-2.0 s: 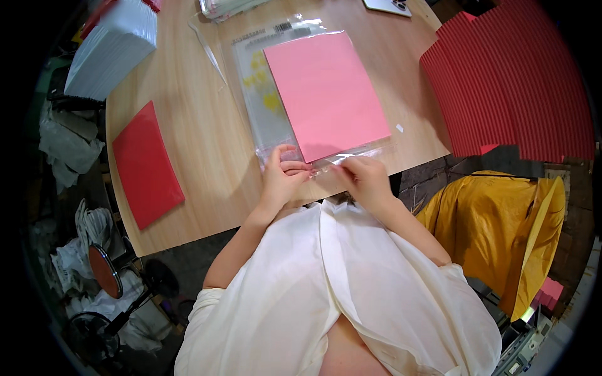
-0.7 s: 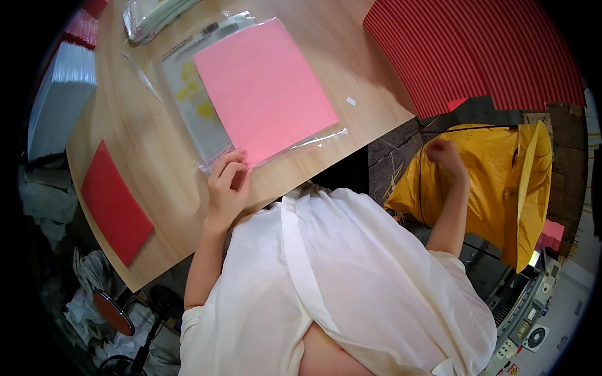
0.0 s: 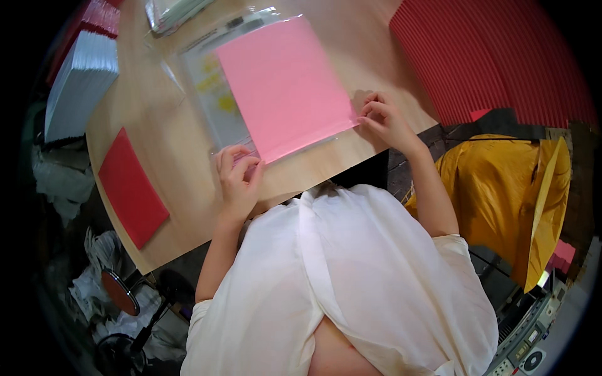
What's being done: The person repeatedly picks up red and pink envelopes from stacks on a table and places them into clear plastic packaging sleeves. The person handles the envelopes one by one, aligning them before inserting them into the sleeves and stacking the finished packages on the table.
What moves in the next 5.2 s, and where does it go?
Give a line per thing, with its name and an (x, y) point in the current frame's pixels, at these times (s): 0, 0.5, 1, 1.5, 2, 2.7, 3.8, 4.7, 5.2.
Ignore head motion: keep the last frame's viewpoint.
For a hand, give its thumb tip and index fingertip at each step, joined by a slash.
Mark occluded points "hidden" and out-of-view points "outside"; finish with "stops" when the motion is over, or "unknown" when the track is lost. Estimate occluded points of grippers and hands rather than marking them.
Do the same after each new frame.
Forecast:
pink paper pack in clear sleeve: (286, 87) (274, 80) (279, 76) (254, 73) (152, 154) (153, 163) (145, 144) stops
red paper pack in clear sleeve: (131, 190) (131, 190) (131, 190) (131, 190) (127, 197) (121, 199) (104, 198) stops
left hand: (261, 164)/(256, 164) (277, 147)/(261, 120) (251, 107)/(241, 100) (236, 116)/(220, 94) (141, 195)/(125, 196) (138, 206)/(121, 209) (301, 59)/(313, 33) unknown
right hand: (362, 122)/(366, 116) (338, 126)/(342, 91) (317, 156)/(320, 106) (341, 89)/(348, 59) (199, 152)/(195, 124) (194, 167)/(196, 124) unknown

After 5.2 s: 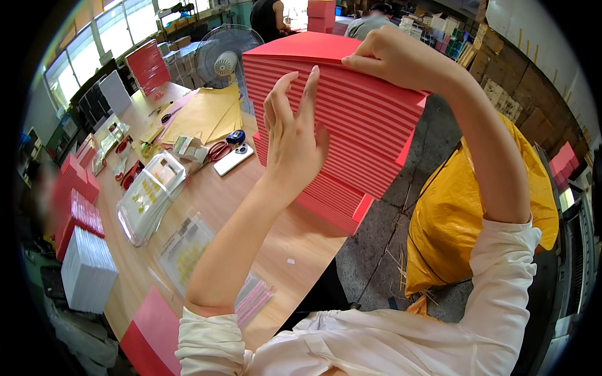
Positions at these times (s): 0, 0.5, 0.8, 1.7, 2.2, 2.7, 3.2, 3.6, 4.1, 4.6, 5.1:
bunch of red paper sheets: (310, 46) (307, 48) (308, 47) (314, 41) (318, 43) (325, 48) (340, 48) (341, 16) (191, 258) (232, 309) (280, 268)
left hand: (315, 126)/(317, 72) (312, 124)/(315, 72) (314, 123)/(318, 74) (304, 119)/(314, 73) (305, 109)/(318, 57) (308, 107)/(325, 64) (317, 102)/(337, 62) (277, 44)/(202, 14) (158, 277)/(127, 269) (215, 322)/(196, 323) (207, 300)/(200, 292)
right hand: (344, 59)/(377, 67) (342, 64)/(368, 69) (342, 62)/(368, 69) (347, 64)/(339, 54) (352, 71)/(329, 50) (354, 61)/(330, 50) (412, 89)/(401, 52) (438, 13)/outside (283, 230)/(271, 217) (272, 288)/(262, 273) (329, 268)/(329, 254)

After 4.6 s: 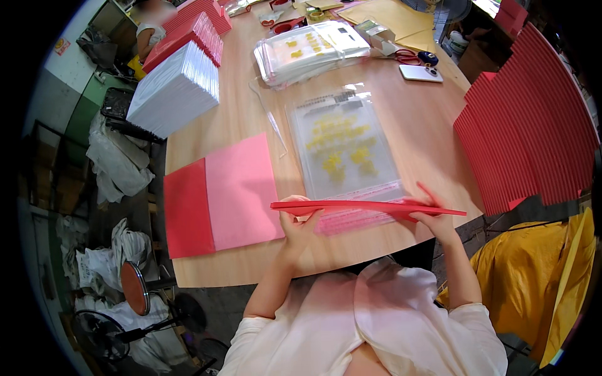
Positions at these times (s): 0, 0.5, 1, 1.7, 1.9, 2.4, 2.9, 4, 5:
bunch of red paper sheets: (362, 207) (425, 199) (433, 243) (393, 249) (396, 233) (403, 227) (401, 228) (402, 225) (396, 222)
clear plastic sleeve with yellow print: (342, 152) (342, 152) (334, 159) (326, 159) (324, 159) (327, 160) (322, 167) (325, 163) (325, 162)
left hand: (320, 209)/(299, 198) (333, 181)/(329, 167) (331, 194)/(331, 180) (335, 189)/(334, 184) (337, 197)/(337, 192) (332, 214)/(330, 204) (332, 225)/(307, 203) (319, 218)/(324, 216) (330, 228)/(323, 212)
right hand: (414, 212)/(415, 190) (465, 228)/(468, 217) (470, 263)/(471, 253) (439, 258)/(437, 248) (440, 250)/(438, 241) (441, 251)/(441, 243) (440, 251)/(440, 243) (439, 253)/(446, 242) (431, 257)/(432, 248)

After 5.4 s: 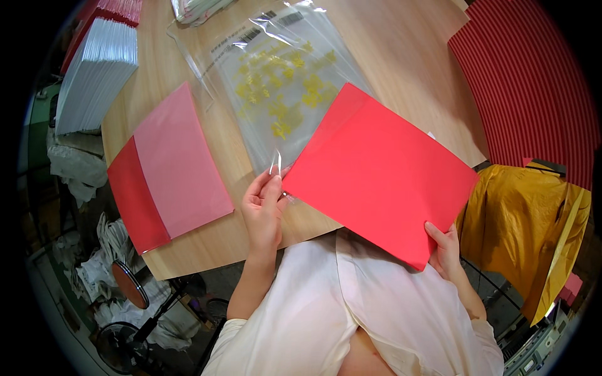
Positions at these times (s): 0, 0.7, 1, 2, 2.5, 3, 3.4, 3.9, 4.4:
bunch of red paper sheets: (379, 174) (384, 174) (387, 173) (419, 146) (515, 60) hidden hidden (345, 33) (345, 37)
clear plastic sleeve with yellow print: (277, 96) (281, 99) (282, 100) (295, 109) (318, 99) (568, 272) (370, 117) (345, 33) (345, 37)
left hand: (277, 179)/(275, 167) (271, 180)/(279, 174) (268, 179)/(278, 177) (336, 213)/(342, 208) (316, 16)/outside unknown
right hand: (429, 223)/(428, 208) (430, 224)/(429, 210) (431, 225)/(432, 211) (473, 194)/(475, 178) unknown

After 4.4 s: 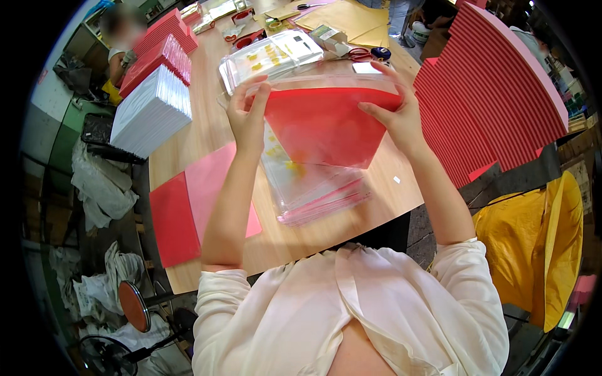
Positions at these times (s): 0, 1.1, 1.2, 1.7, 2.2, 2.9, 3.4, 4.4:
bunch of red paper sheets: (329, 124) (337, 90) (333, 110) (331, 150) (331, 150) (332, 151) (331, 157) (326, 153)
clear plastic sleeve with yellow print: (329, 124) (337, 90) (333, 110) (331, 150) (331, 150) (332, 151) (331, 157) (326, 153)
left hand: (269, 84)/(268, 78) (292, 136)/(296, 133) (318, 175)/(322, 173) (321, 206)/(322, 203) (328, 214)/(319, 203) (323, 209)/(323, 208) (312, 216)/(310, 216) (303, 203)/(299, 206)
right hand: (360, 108)/(370, 66) (391, 92)/(388, 79) (379, 140)/(380, 128) (348, 201)/(348, 198) (335, 214)/(335, 207) (338, 211)/(339, 206) (470, 239)/(472, 236) (378, 178)/(381, 179)

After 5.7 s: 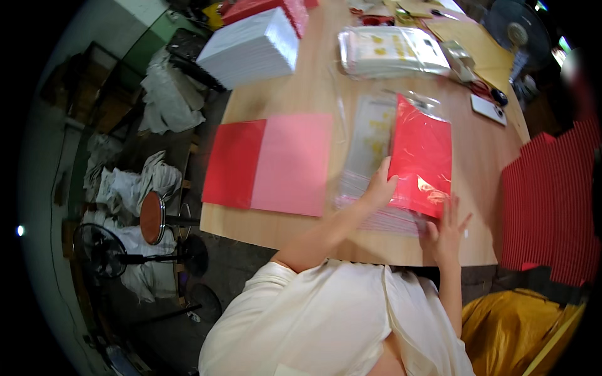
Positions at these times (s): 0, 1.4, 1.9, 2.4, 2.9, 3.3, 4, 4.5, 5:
bunch of red paper sheets: (420, 158) (245, 163) (242, 154) stops
clear plastic sleeve with yellow print: (420, 158) (245, 163) (242, 154) stops
left hand: (396, 174)/(391, 157) (214, 180)/(211, 170) (232, 169)/(226, 158) (491, 221)/(506, 212) unknown
right hand: (430, 221)/(450, 197) (408, 209)/(412, 188) (480, 214)/(492, 196) unknown

